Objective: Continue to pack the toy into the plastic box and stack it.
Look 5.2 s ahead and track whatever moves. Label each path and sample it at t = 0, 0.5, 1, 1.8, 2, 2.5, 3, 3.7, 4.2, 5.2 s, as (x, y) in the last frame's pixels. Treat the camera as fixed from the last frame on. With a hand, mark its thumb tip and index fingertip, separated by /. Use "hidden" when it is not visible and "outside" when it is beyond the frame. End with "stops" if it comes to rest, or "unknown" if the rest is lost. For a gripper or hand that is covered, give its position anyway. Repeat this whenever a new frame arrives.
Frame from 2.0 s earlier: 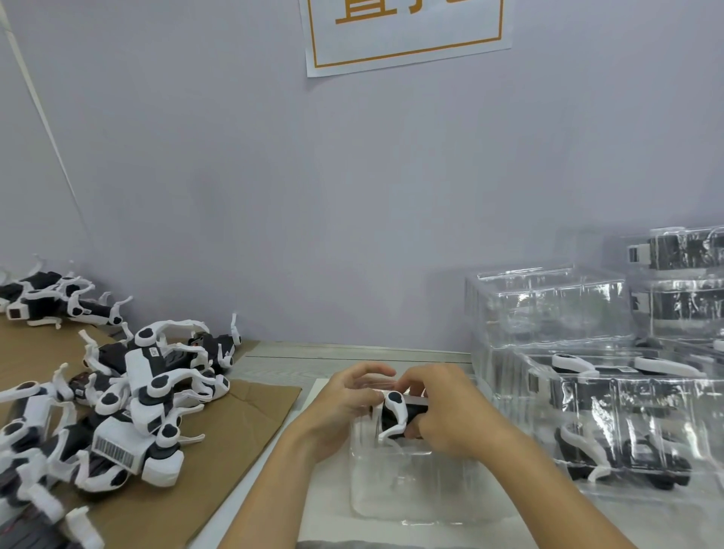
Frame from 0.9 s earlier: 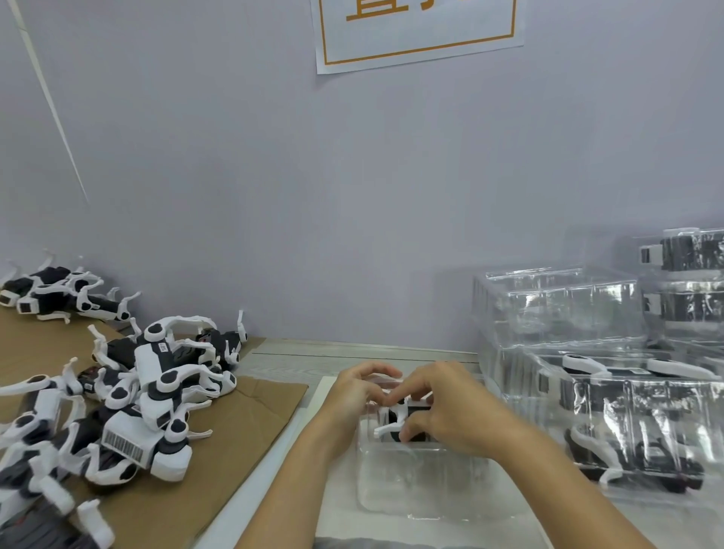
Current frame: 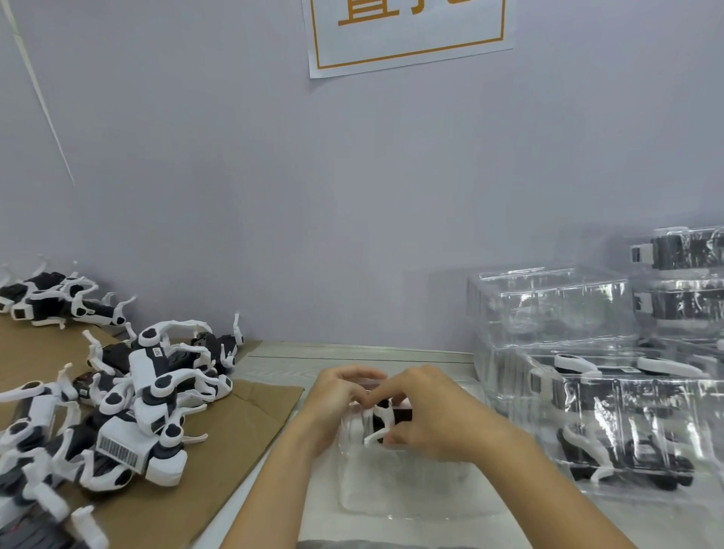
black and white robot dog toy: (396, 419) (350, 408) (375, 409) (360, 410) (359, 409) (375, 404) (375, 406) (381, 407) (385, 332) (356, 315)
clear plastic blister tray: (413, 455) (346, 437) (347, 438) (350, 437) (350, 435) (364, 435) (367, 435) (370, 432) (383, 343) (368, 316)
left hand: (360, 414)/(389, 387) (304, 379)/(325, 354) (407, 402)/(404, 384) (390, 383)/(383, 366) (354, 379)/(340, 364) (363, 367)/(349, 352) (336, 388)/(345, 377) (400, 446)/(394, 395) (396, 398)/(393, 336) (371, 310)/(351, 304)
right hand: (370, 437)/(355, 404) (423, 398)/(397, 368) (430, 405)/(393, 372) (436, 407)/(396, 369) (417, 375)/(397, 365) (406, 397)/(393, 364) (415, 400)/(393, 380) (416, 397)/(395, 377) (424, 346)/(419, 327) (456, 337)/(448, 312)

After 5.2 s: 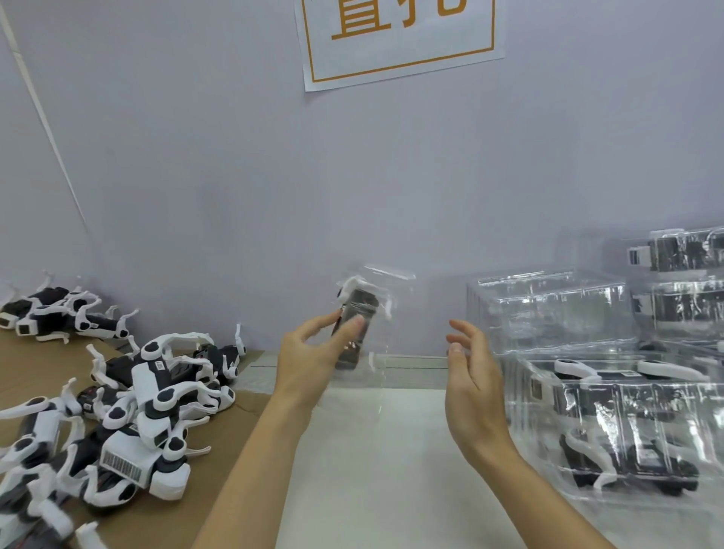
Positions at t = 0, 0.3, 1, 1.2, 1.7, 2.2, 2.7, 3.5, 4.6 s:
black and white robot dog toy: (355, 325) (331, 303) (361, 319) (361, 317) (373, 317) (382, 319) (399, 340) (388, 338) (417, 281)
clear plastic blister tray: (368, 325) (327, 307) (353, 323) (351, 323) (364, 319) (373, 325) (386, 348) (384, 348) (418, 301)
left hand: (370, 319)/(351, 313) (285, 298)/(330, 309) (312, 309)/(358, 310) (308, 309)/(359, 310) (321, 304)/(363, 307) (336, 308)/(369, 307) (355, 319)/(387, 322) (377, 325)/(388, 324) (360, 293)/(362, 292)
right hand: (456, 344)/(447, 319) (453, 344)/(446, 317) (383, 365)/(382, 341) (383, 364)/(383, 340) (394, 362)/(389, 340) (397, 365)/(393, 350) (428, 321)/(438, 299) (437, 310)/(429, 301) (475, 263)/(471, 285)

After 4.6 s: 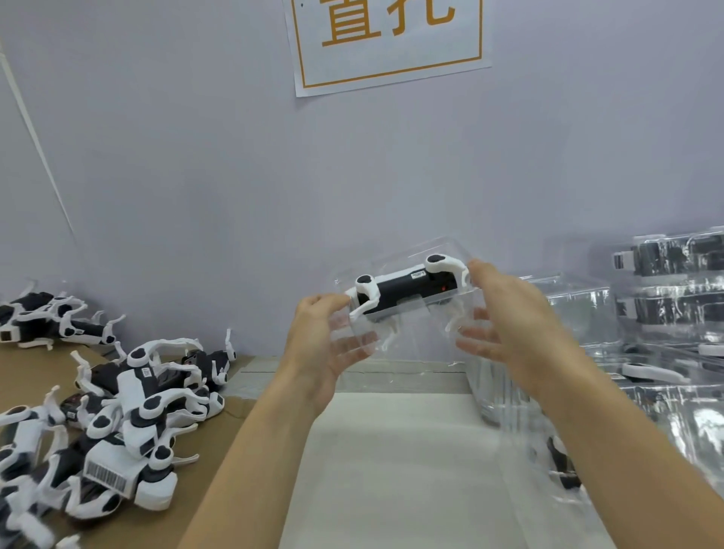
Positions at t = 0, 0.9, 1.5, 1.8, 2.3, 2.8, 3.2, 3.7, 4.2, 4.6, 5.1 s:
black and white robot dog toy: (405, 286) (630, 330) (615, 330) stops
clear plastic blister tray: (407, 306) (625, 345) (616, 345) stops
clear plastic blister tray: (566, 311) (566, 311) (566, 311) (544, 312) (439, 296) (370, 339) (388, 346) (390, 349) (417, 336) (428, 317) (393, 401)
clear plastic blister lid: hidden hidden hidden (531, 306) (444, 286) (364, 334) (383, 343) (385, 346) (313, 318) (329, 363) (341, 395)
left hand: (350, 298)/(352, 297) (592, 304)/(513, 287) (483, 312)/(460, 294) (509, 308)/(476, 287) (383, 300)/(368, 260) (350, 328)/(361, 272) (376, 295)/(352, 273) (373, 308)/(383, 326) (254, 291)/(276, 292) (320, 381)/(330, 372) (295, 380)/(299, 389)
right hand: (464, 268)/(459, 289) (674, 274)/(699, 304) (552, 292)/(550, 300) (548, 292)/(549, 287) (554, 295)/(566, 284) (399, 328)/(404, 284) (402, 304)/(400, 306) (408, 302)/(404, 307) (435, 291)/(427, 300) (442, 255)/(429, 260) (362, 381)/(368, 378)

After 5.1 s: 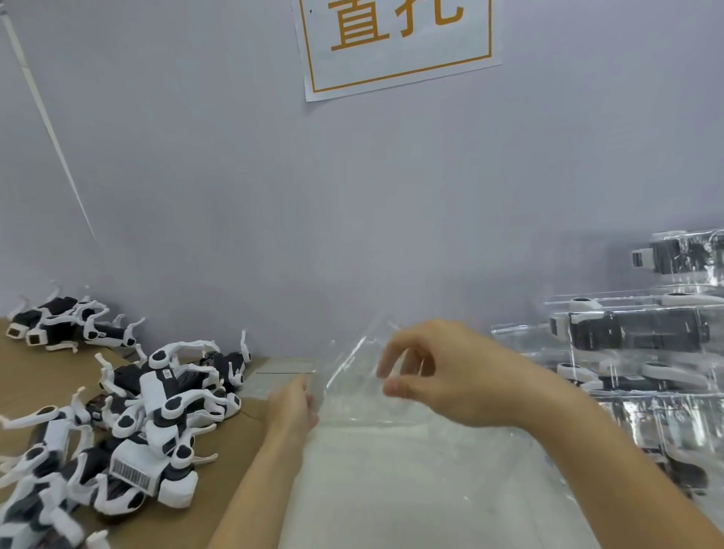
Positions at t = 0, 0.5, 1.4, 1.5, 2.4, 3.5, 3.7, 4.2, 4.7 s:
black and white robot dog toy: (162, 400) (162, 400) (174, 401) (210, 412) (385, 340) (428, 350) (412, 374) (403, 411) (402, 414)
clear plastic blister tray: (407, 402) (431, 447) (431, 447) (431, 447) (431, 447) (431, 447) (429, 452) (423, 463) (423, 463)
clear plastic blister lid: (356, 396) (408, 363) stops
left hand: (310, 381)/(314, 390) (302, 353)/(313, 344) (245, 394)/(202, 382) (253, 409)/(226, 393) (371, 328)/(379, 318) (374, 374)/(378, 359) (366, 415)/(372, 379) (373, 419)/(385, 397) (372, 388)/(385, 397)
right hand: (376, 383)/(382, 379) (425, 393)/(417, 364) (428, 425)/(420, 389) (428, 425)/(420, 390) (397, 330)/(397, 317) (430, 359)/(405, 319) (422, 381)/(386, 343) (399, 429)/(381, 396) (392, 425)/(371, 396)

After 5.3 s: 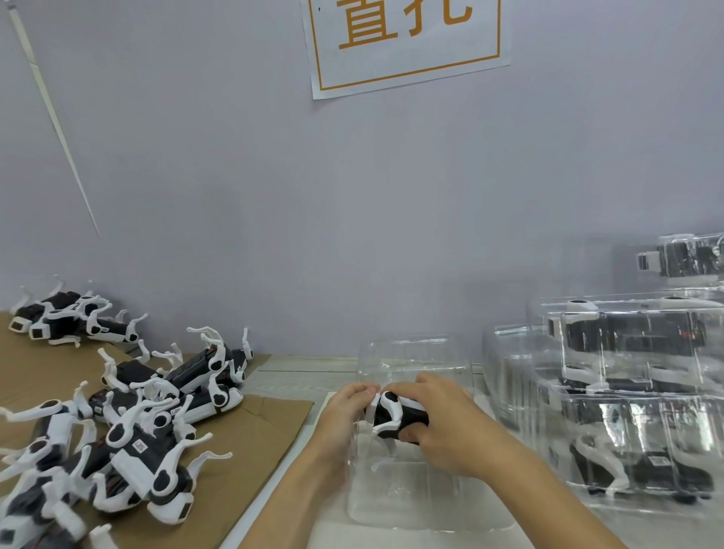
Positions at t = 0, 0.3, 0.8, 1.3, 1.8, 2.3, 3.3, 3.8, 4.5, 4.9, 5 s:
black and white robot dog toy: (406, 415) (405, 419) (406, 426) (409, 436) (422, 437) (421, 431) (401, 431) (417, 430) (428, 431) (414, 430) (411, 430)
left hand: (373, 391)/(386, 393) (373, 395)/(384, 390) (371, 412)/(381, 392) (372, 433)/(383, 399) (369, 434)/(381, 399) (369, 430)/(379, 396) (370, 401)/(380, 394) (363, 384)/(378, 376) (462, 470)/(428, 419) (460, 470)/(417, 400) (456, 465)/(417, 410)
right hand: (395, 423)/(372, 396) (400, 425)/(375, 402) (406, 432)/(388, 436) (406, 436)/(375, 426) (432, 422)/(428, 392) (469, 413)/(453, 402) (375, 419)/(363, 418) (447, 409)/(433, 401) (445, 393)/(423, 390) (429, 418)/(429, 439) (427, 420)/(426, 434)

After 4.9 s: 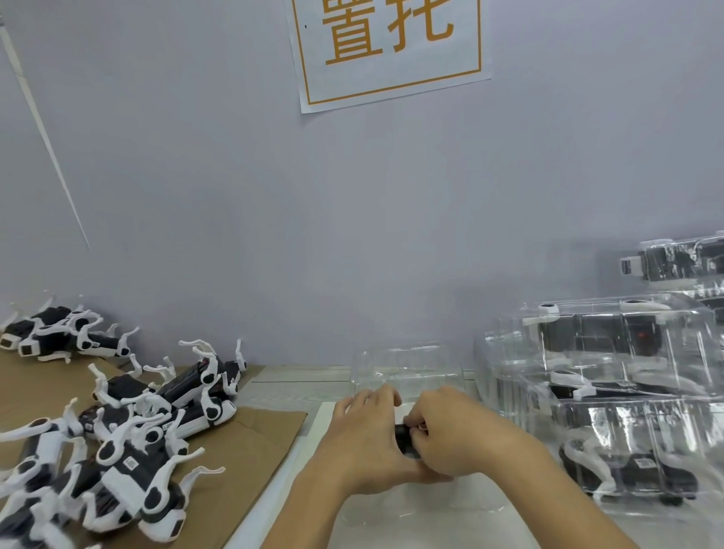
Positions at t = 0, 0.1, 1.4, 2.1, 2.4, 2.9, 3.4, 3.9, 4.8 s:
black and white robot dog toy: (406, 439) (403, 439) (381, 326) (338, 319) (332, 313) (338, 319) (346, 322) (367, 335) (375, 348)
clear plastic blister tray: (419, 466) (418, 466) (382, 335) (350, 322) (320, 316) (324, 327) (332, 328) (355, 342) (367, 366)
left hand: (451, 478)/(408, 409) (447, 473)/(408, 418) (408, 383)/(364, 344) (359, 332)/(327, 326) (288, 314)/(330, 323) (283, 317)/(349, 326) (288, 321)/(346, 330) (311, 327)/(364, 338) (362, 339)/(376, 351)
right hand: (420, 426)/(421, 447) (419, 429)/(418, 443) (420, 336)/(399, 307) (469, 308)/(456, 274) (445, 312)/(430, 283) (359, 351)/(352, 339) (368, 349)/(359, 343) (384, 312)/(387, 306) (418, 289)/(407, 311)

